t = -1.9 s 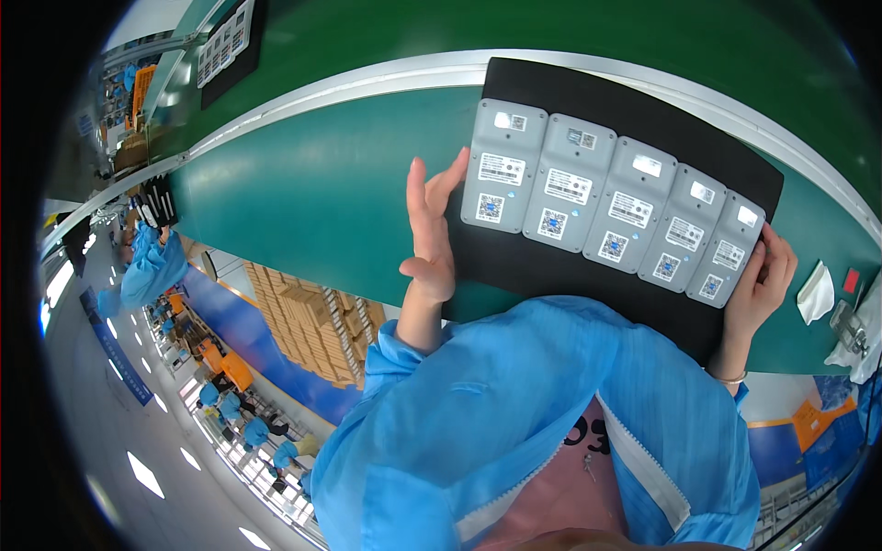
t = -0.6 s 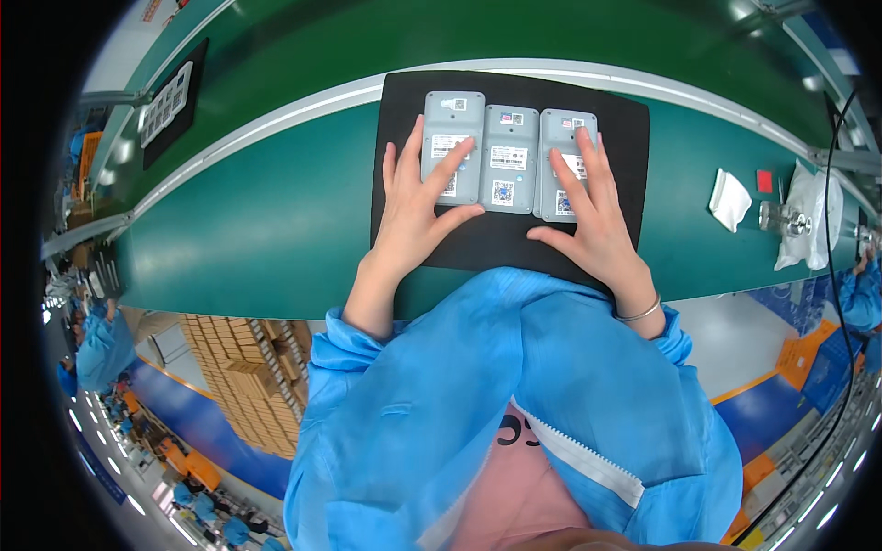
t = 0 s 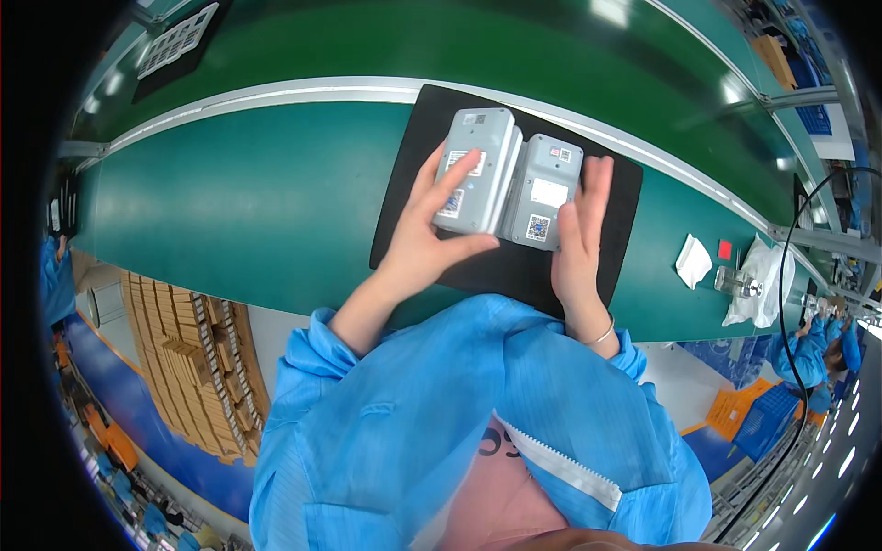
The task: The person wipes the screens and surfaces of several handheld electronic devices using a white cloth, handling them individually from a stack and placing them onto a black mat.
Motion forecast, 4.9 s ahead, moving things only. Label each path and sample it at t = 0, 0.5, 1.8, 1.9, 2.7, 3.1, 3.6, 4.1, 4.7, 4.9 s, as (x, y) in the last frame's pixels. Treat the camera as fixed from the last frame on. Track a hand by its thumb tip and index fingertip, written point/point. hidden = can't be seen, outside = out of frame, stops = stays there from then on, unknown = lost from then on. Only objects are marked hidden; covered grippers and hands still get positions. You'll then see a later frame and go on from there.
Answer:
first set of five white and grey card terminals: (507, 179) (539, 188) (527, 244) (530, 240) (522, 257) (516, 256) (490, 240) (539, 265) (564, 272) (576, 274)
white cloth: (692, 262) (692, 262) (692, 262) (692, 262) (692, 262) (678, 261) (746, 297) (752, 303) (628, 225) (647, 242)
left hand: (494, 249)/(480, 158) (516, 226)/(498, 133) (515, 209)/(521, 146) (515, 200)/(522, 143) (533, 276)/(552, 214) (525, 236)/(533, 186) (495, 168)/(516, 169) (540, 285)/(550, 193) (544, 291)/(577, 192) (549, 288)/(586, 200)
right hand: (550, 211)/(602, 159) (579, 194)/(586, 151) (496, 268)/(584, 189) (498, 271)/(587, 187) (553, 295)/(597, 219) (692, 279)/(692, 277) (752, 301)/(755, 300) (758, 298)/(762, 294) (627, 261)/(626, 231) (649, 273)/(645, 245)

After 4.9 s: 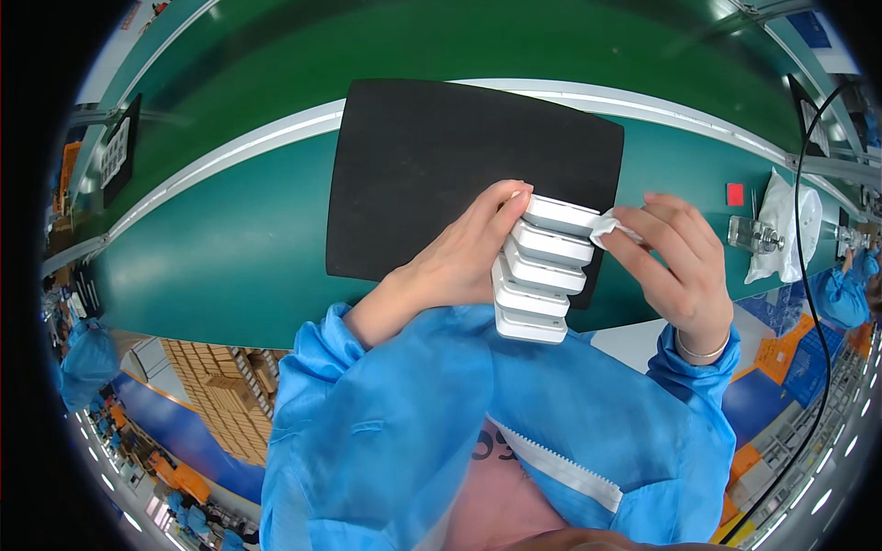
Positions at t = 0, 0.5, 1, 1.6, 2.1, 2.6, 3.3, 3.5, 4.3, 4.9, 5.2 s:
first set of five white and grey card terminals: (544, 267) (549, 277) (573, 287) (559, 267) (544, 260) (549, 264) (550, 262) (550, 265) (554, 259) (527, 254) (518, 254)
white cloth: (608, 229) (567, 219) (643, 249) (625, 246) (630, 237) (637, 241) (636, 240) (639, 242) (641, 255) (648, 278) (648, 278)
small red sanding pad: (736, 194) (736, 194) (736, 194) (736, 194) (736, 194) (736, 194) (736, 194) (736, 194) (736, 194) (725, 188) (622, 183)
left hand: (528, 280)/(529, 187) (536, 287)/(559, 221) (540, 302)/(591, 262) (516, 296)/(584, 239) (503, 294)/(567, 230) (506, 294)/(570, 232) (508, 295)/(572, 235) (508, 295)/(571, 235) (513, 294)/(577, 230) (480, 293)/(552, 229) (482, 296)/(534, 229)
right hand: (627, 258)/(613, 228) (601, 265)/(577, 228) (646, 274)/(645, 259) (598, 261)/(607, 242) (594, 256)/(604, 237) (599, 255)/(609, 238) (601, 257)/(612, 241) (604, 258)/(613, 243) (623, 247)/(636, 241) (739, 187)/(742, 182) (621, 178)/(607, 168)

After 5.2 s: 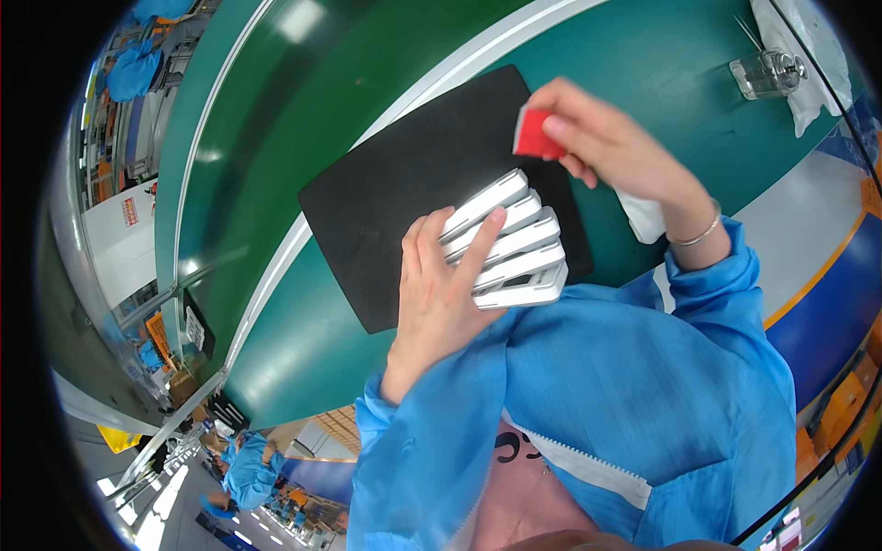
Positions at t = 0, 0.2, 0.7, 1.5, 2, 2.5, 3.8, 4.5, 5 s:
first set of five white and grey card terminals: (510, 244) (513, 246) (509, 247) (511, 249) (508, 244) (472, 278) (487, 285) (496, 277) (496, 272)
small red sanding pad: (539, 132) (529, 154) (536, 145) (535, 156) (548, 117) (487, 218) (426, 230) (450, 232) (427, 163)
left hand: (504, 293)/(503, 218) (507, 292)/(504, 217) (500, 292)/(496, 216) (499, 291)/(497, 216) (498, 290)/(496, 214) (487, 296)/(414, 249) (490, 280)/(411, 255) (487, 278)/(433, 237) (489, 273)/(429, 231)
right hand: (550, 119)/(538, 114) (524, 159)/(525, 145) (523, 168)/(535, 149) (521, 171)/(540, 154) (545, 116)/(559, 105) (504, 193)/(491, 209) (434, 242)/(433, 208) (442, 241)/(446, 213) (436, 161)/(445, 137)

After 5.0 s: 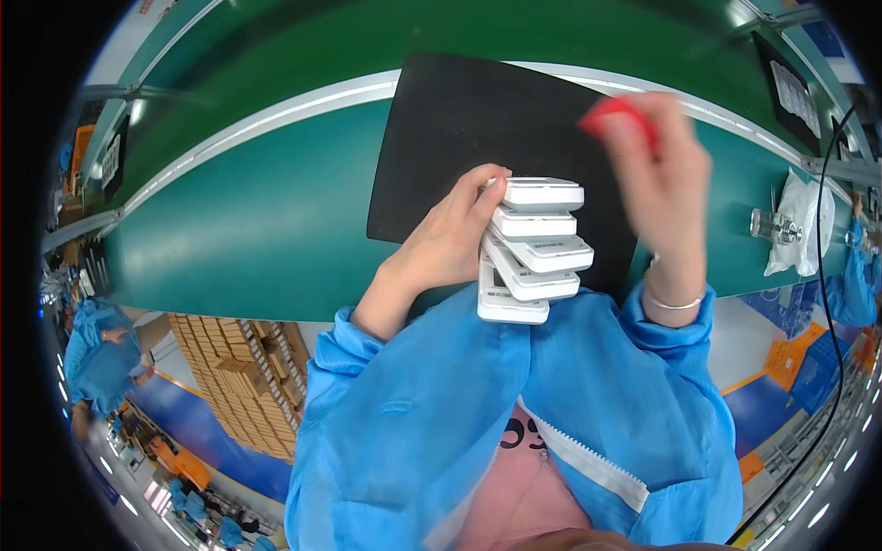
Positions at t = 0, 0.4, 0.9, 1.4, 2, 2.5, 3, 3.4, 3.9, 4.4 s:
first set of five white and grey card terminals: (533, 248) (530, 249) (455, 224) (433, 196) (556, 181) (574, 206) (561, 198) (525, 183) (514, 167) (508, 156)
small red sanding pad: (616, 123) (696, 183) (740, 228) stops
left hand: (506, 248)/(514, 173) (501, 250)/(503, 170) (429, 263)/(434, 167) (391, 170)/(443, 171) (498, 253)/(503, 164) (496, 240)/(533, 148) (508, 256)/(552, 140) (423, 209)/(492, 134) (386, 197)/(337, 123) (381, 179)/(329, 110)
right hand: (618, 127)/(628, 118) (703, 197)/(714, 173) (536, 225)/(524, 178) (440, 242)/(432, 163) (601, 228)/(578, 187) (562, 280)/(619, 218) (549, 260)/(580, 216) (535, 249)/(546, 207) (493, 246)/(506, 183) (504, 228)/(510, 181)

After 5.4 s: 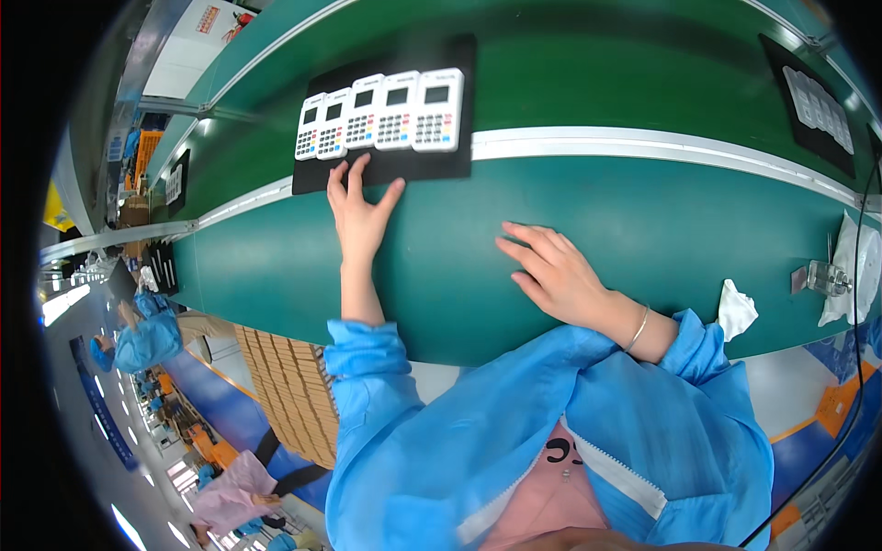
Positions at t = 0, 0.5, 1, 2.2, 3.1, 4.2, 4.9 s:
first set of five white and grey card terminals: (372, 114) (350, 63) (346, 66) (363, 63) stops
black mat: (383, 117) (359, 68) (355, 72) (377, 68) stops
white cloth: (736, 310) (736, 310) (728, 307) (748, 244) (807, 290) stops
second set of five white and grey card terminals: (819, 109) (819, 109) (819, 109) (819, 109) (807, 105) (602, 232) (601, 249)
black mat: (810, 109) (810, 109) (810, 109) (810, 109) (801, 104) (609, 234) (609, 234)
left hand: (400, 186)/(366, 158) (362, 104)/(336, 92) (365, 94)/(359, 81) (390, 111)/(388, 100) (523, 169)/(528, 153) (442, 165)/(445, 162) (518, 302)/(470, 236)
right hand: (521, 272)/(502, 241) (498, 261)/(488, 243) (718, 310)/(733, 303) (724, 257)/(740, 240) (755, 109)/(768, 116) (556, 354)/(553, 347) (668, 311)/(720, 250)

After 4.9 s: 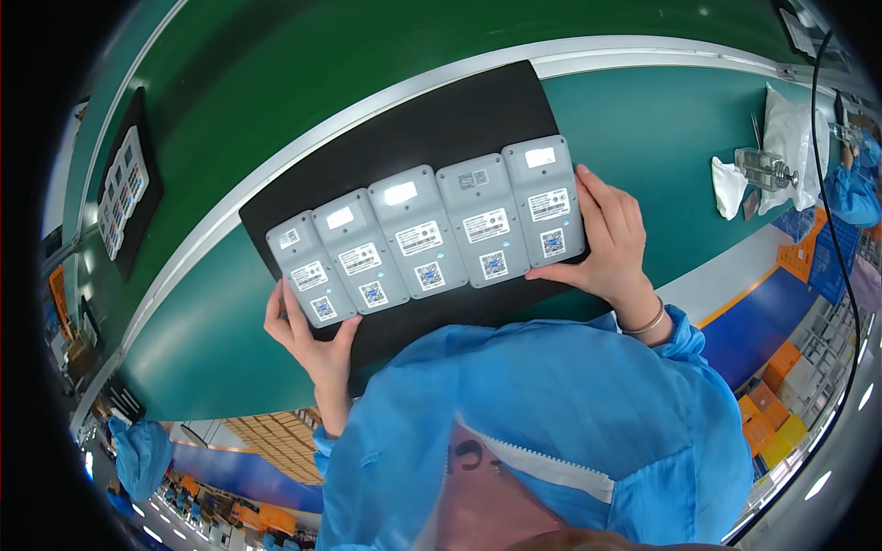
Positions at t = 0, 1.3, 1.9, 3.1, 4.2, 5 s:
second set of five white and grey card terminals: (419, 234) (443, 228) (439, 223) (402, 208) (363, 220) (413, 226)
left hand: (367, 315)/(288, 280) (389, 314)/(294, 279) (379, 309)/(288, 277) (347, 287)/(292, 238) (372, 295)/(287, 224) (340, 289)/(338, 188)
right hand: (529, 271)/(577, 180) (599, 176)/(589, 149) (596, 172)/(586, 145) (509, 251)/(495, 190) (408, 278)/(409, 179) (410, 291)/(421, 175)

